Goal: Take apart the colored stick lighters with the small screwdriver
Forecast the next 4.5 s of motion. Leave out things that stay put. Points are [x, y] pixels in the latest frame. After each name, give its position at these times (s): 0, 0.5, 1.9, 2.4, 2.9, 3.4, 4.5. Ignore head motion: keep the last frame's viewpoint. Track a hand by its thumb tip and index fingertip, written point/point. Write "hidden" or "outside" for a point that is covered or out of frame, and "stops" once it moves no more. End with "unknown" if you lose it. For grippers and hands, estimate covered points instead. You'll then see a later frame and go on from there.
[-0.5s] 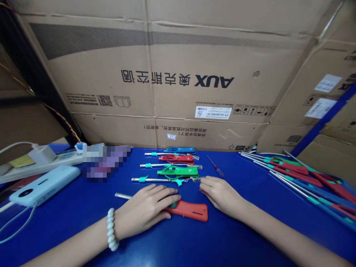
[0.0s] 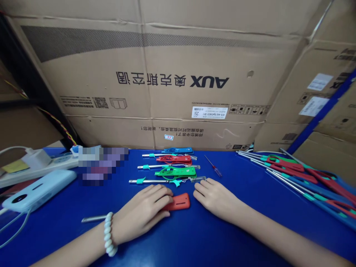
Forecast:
left hand: [170, 212]/[176, 206] [171, 214]/[184, 207] [171, 215]/[182, 209] [171, 216]/[182, 210] stops
right hand: [199, 194]/[198, 198] [187, 198]/[190, 203] [191, 202]/[191, 202] [192, 205]/[192, 202] [194, 206]/[193, 202] [205, 177]/[206, 179] [212, 165]/[215, 163]

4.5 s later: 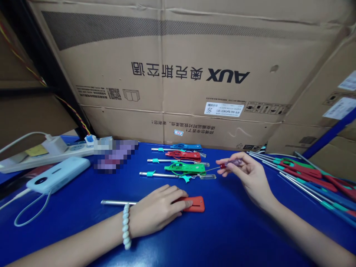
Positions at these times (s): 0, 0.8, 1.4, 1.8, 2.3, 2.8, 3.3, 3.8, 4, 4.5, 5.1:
red stick lighter: [170, 204] [171, 205] [173, 206] [179, 211] stops
small screwdriver: [224, 166] [218, 182] [219, 186] [218, 195] [221, 194] stops
left hand: [182, 212]/[192, 207] [182, 212]/[193, 207] [178, 218]/[199, 209] [176, 222]/[204, 212] [175, 222]/[204, 212] [175, 222]/[204, 213] [175, 223]/[204, 212] [176, 222]/[205, 212] [176, 222]/[205, 212] [178, 220]/[201, 206] [184, 216]/[191, 204]
right hand: [228, 163]/[230, 162] [223, 174]/[222, 174] [221, 180]/[221, 176] [224, 195]/[211, 179] [221, 194]/[212, 180] [220, 196]/[214, 183] [224, 199]/[209, 179] [221, 198]/[210, 185] [223, 197]/[210, 181] [223, 190]/[211, 179] [226, 198]/[210, 183]

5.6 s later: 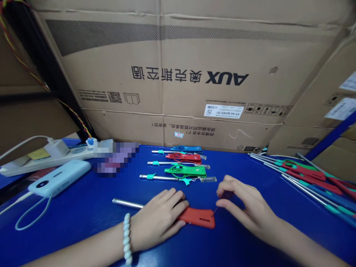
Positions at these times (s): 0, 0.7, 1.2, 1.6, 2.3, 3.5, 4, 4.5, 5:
small screwdriver: [221, 201] [223, 202] [222, 206] [223, 205] [216, 203] [217, 203] [221, 197] [225, 206] [225, 211]
right hand: [222, 199]/[215, 192] [224, 204]/[212, 192] [225, 208]/[217, 205] [226, 207]/[216, 205] [226, 204]/[209, 197] [221, 204]/[218, 203] [218, 203]/[220, 200] [216, 202]/[220, 200] [215, 198]/[223, 200]

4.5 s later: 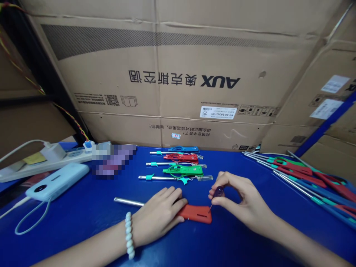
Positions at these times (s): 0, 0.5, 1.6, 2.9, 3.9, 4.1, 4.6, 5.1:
red stick lighter: [179, 211] [179, 210] [174, 202] [174, 199] [183, 206] [201, 177] [247, 172] [252, 175]
small screwdriver: [216, 197] [216, 197] [211, 193] [224, 169] [219, 174] stops
left hand: [184, 216]/[189, 204] [184, 216]/[188, 204] [181, 208]/[184, 195] [179, 205]/[184, 193] [185, 213]/[191, 202] [187, 250]/[202, 229] unknown
right hand: [212, 197]/[215, 195] [211, 194]/[217, 195] [216, 196]/[204, 180] [230, 174]/[226, 171] [196, 220]/[186, 205] [211, 187]/[202, 178] [244, 171]/[247, 172] [235, 163]/[236, 167]

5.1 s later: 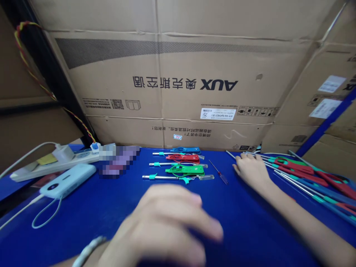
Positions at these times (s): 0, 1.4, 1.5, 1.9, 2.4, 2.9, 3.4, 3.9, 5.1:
red stick lighter: [253, 174] [263, 179] stops
green lighter shell half with sticker: [187, 170] [188, 188] [190, 189] [189, 188] [188, 180] stops
green lighter shell half with slot: [181, 174] [184, 193] [184, 193] [186, 194] [189, 191] stops
metal nozzle tube with teal collar: [162, 177] [150, 198] stops
clear plastic fuel tank: [207, 177] [207, 177] [207, 177] [207, 177] [207, 177] [207, 201] [206, 199] [207, 198] [207, 187]
right hand: [235, 163]/[237, 166] [205, 195]/[200, 192] [205, 198]/[200, 196] [205, 192]/[202, 191] [206, 182]/[203, 180] [202, 201]/[209, 200] [201, 204]/[207, 198] [201, 203]/[207, 198] [200, 192]/[203, 191]

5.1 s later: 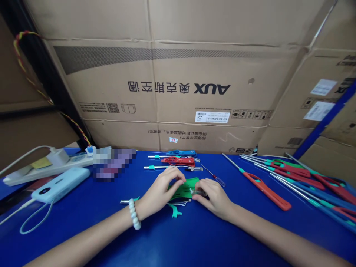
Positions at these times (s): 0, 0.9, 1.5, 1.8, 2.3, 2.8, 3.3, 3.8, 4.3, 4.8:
clear plastic fuel tank: [199, 191] [193, 187] [190, 192] [189, 193] [188, 198] [188, 198] [195, 181] [194, 183] [193, 185] [190, 199]
left hand: [184, 180]/[185, 185] [182, 193]/[183, 199] [180, 190]/[180, 193] [179, 190]/[181, 194] [179, 193]/[179, 200] [179, 193]/[180, 199] [181, 197]/[181, 199] [181, 204]/[179, 208] [173, 205]/[175, 209] [174, 204]/[176, 208]
right hand: [192, 196]/[196, 195] [190, 190]/[187, 185] [188, 195]/[184, 193] [187, 196]/[183, 195] [185, 200]/[185, 204] [185, 199]/[186, 204] [191, 184]/[190, 183] [191, 185]/[190, 183] [189, 188]/[189, 185] [190, 202]/[188, 204]

